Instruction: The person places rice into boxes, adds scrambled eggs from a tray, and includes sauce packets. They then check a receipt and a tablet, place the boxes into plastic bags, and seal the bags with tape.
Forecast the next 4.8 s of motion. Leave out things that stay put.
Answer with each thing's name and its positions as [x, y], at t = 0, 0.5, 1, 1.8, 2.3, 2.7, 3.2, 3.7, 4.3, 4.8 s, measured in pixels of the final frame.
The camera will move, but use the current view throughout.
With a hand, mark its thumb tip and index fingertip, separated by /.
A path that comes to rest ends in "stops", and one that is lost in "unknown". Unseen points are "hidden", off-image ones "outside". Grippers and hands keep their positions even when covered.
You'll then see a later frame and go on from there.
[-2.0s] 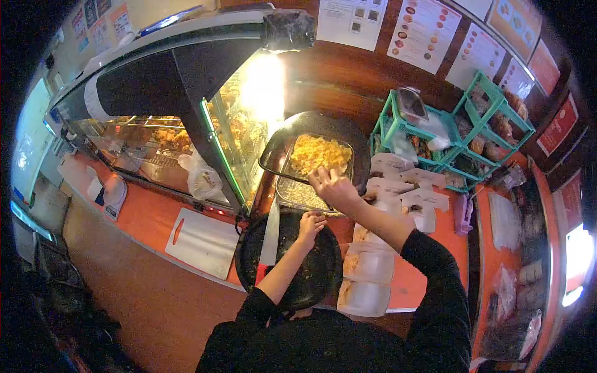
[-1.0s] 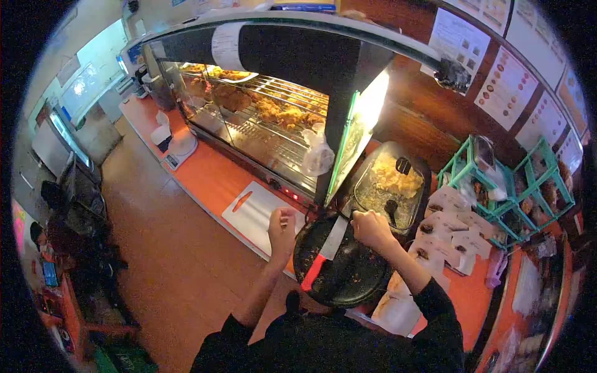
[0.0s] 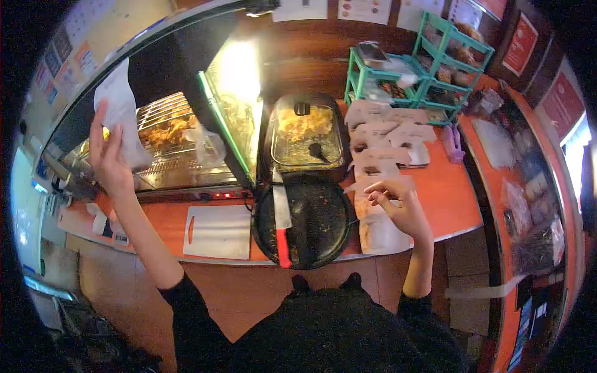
white paper receipt: [121, 114] [450, 198] [481, 209] [402, 256] [400, 248] stops
left hand: [122, 123]/[107, 101] [449, 210]/[457, 178] [482, 224]/[488, 190] [400, 253]/[400, 251] [404, 255]/[404, 250] [453, 270]/[453, 267] [496, 284]/[497, 282] [500, 260]/[495, 258] [497, 286]/[493, 287] [487, 300]/[484, 300]
right hand: [377, 195]/[372, 193] [478, 213]/[473, 208] [489, 207]/[489, 190] [409, 252]/[411, 234] [427, 253]/[436, 239] [499, 315]/[493, 319] [531, 325]/[534, 330] [540, 316]/[544, 319] stops

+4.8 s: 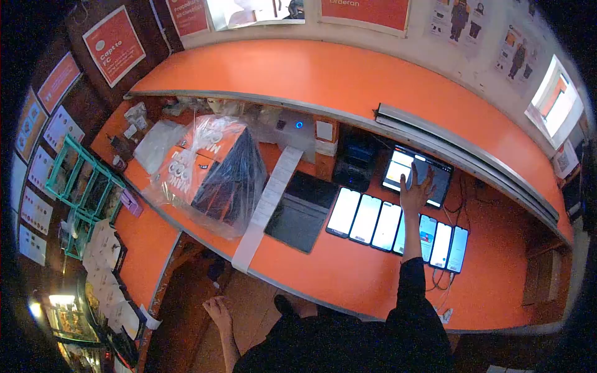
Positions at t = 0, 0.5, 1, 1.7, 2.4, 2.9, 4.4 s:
left hand: [219, 300]/[220, 300] [221, 306]/[223, 307] [220, 312]/[220, 312] [224, 317]/[226, 317] [208, 323]/[206, 322] [178, 339]/[178, 338] [173, 328]/[175, 327]
right hand: [404, 176]/[416, 164] [400, 175]/[411, 163] [397, 173]/[410, 163] [402, 169]/[418, 160] [232, 257]/[238, 261] [141, 284]/[146, 285] [125, 234]/[130, 237]

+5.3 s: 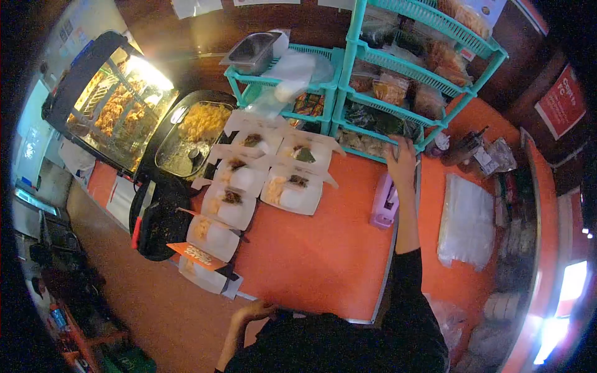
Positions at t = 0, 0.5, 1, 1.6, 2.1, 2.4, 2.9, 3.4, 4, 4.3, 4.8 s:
green sauce packet: hidden hidden [366, 132] [198, 286] [201, 262] [194, 263] [195, 263] [195, 263] [195, 263] hidden hidden
green sauce packet: hidden hidden [367, 126] [207, 234] [211, 226] [213, 227] [213, 227] [213, 227] [213, 227] hidden hidden
dark red sauce packet: hidden hidden hidden hidden hidden hidden hidden [386, 62] [184, 289] [184, 283] [196, 259]
dark red sauce packet: hidden hidden hidden hidden hidden hidden hidden [388, 52] [207, 256] [203, 234] [214, 227]
left hand: [277, 305]/[277, 311] [280, 307]/[279, 306] [274, 308]/[276, 308] [183, 284]/[185, 278] [194, 261]/[189, 257] [189, 265]/[184, 258] [186, 279]/[180, 272] [168, 279]/[157, 273] [170, 286]/[183, 281] [172, 278]/[182, 277] [198, 258]/[189, 254]
right hand: [390, 147]/[397, 139] [376, 117]/[383, 109] [354, 124]/[360, 122] [204, 247]/[192, 239] [216, 246]/[203, 235] [248, 194]/[243, 183] [409, 29]/[413, 13] [386, 65]/[396, 55] [178, 260]/[174, 254] [180, 233]/[186, 235] [216, 252]/[219, 247]

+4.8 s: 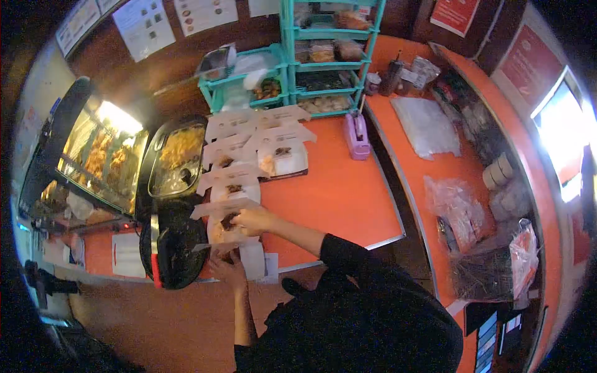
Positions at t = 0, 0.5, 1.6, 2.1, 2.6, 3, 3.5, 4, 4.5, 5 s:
clear plastic bag: hidden [428, 123] [425, 128] [427, 128] [461, 98] [413, 108] [316, 229] [266, 240] [307, 229] [392, 177]
left hand: [228, 253]/[218, 254] [230, 259]/[221, 262] [315, 192]/[304, 196] [323, 195]/[310, 199] [323, 197]/[321, 197] [396, 163]/[393, 146] [289, 223]/[305, 199] [212, 262]/[224, 245] [252, 238]/[261, 233] [299, 267]/[279, 259]
right hand: [244, 228]/[245, 225] [450, 113]/[449, 114] [437, 123]/[438, 123] [438, 118]/[440, 117] [459, 78]/[460, 78] [423, 101]/[422, 104] [321, 170]/[310, 175] [335, 200]/[329, 198] [356, 185]/[351, 183] [416, 153]/[414, 153]

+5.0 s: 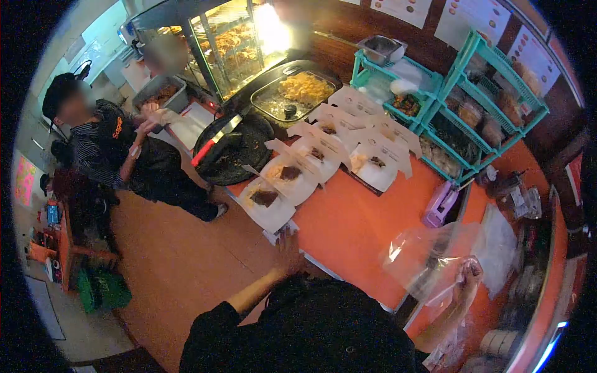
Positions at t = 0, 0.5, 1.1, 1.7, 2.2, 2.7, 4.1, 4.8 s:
white paper receipt: [282, 232] [343, 228] [375, 217] stops
clear plastic bag: [434, 263] [448, 273] [444, 282] [401, 275] [378, 259] [392, 258] [362, 262] [381, 272]
left hand: [304, 254]/[297, 234] [361, 243]/[359, 222] [394, 227]/[397, 215] [388, 271]/[384, 266] [361, 245]/[361, 238] [346, 256]/[346, 242] [331, 245]/[342, 228] [361, 257]/[379, 244]
right hand: [468, 263]/[466, 261] [471, 272]/[472, 270] [456, 270]/[454, 270] [403, 286]/[409, 281] [414, 269]/[419, 272] [443, 251]/[452, 257] [386, 276]/[396, 260] [406, 275]/[413, 267]

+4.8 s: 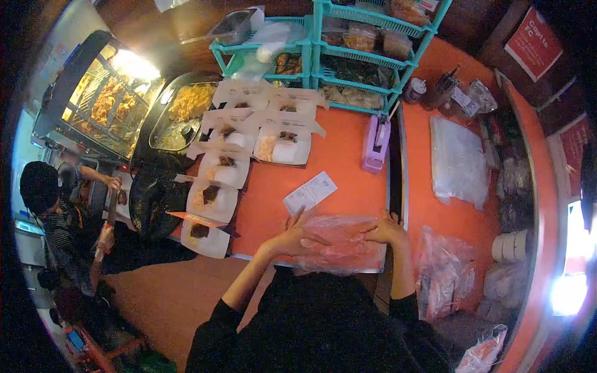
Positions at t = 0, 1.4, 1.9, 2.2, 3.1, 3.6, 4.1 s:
white paper receipt: [310, 193] [327, 166] [327, 167] [326, 168] [323, 163] stops
orange and white takeaway meal box: [205, 237] [205, 237] [205, 237] [205, 237] [205, 237] [205, 237] [213, 248]
clear plastic bag: [341, 242] [355, 229] [355, 229] [355, 229] [359, 224] [342, 240] [338, 233]
thin white pen: hidden [333, 178] [335, 173] [334, 175] [345, 170] stops
left hand: [310, 241]/[320, 221] [325, 190]/[314, 157] [326, 193]/[311, 158] [326, 192]/[311, 159] [333, 226]/[336, 212] [306, 242]/[302, 225] [229, 265]/[226, 263]
right hand: [367, 235]/[372, 223] [333, 182]/[335, 180] [333, 182]/[335, 181] [335, 179]/[338, 175] [361, 237]/[368, 217] [327, 234]/[333, 222] [222, 239]/[200, 222]

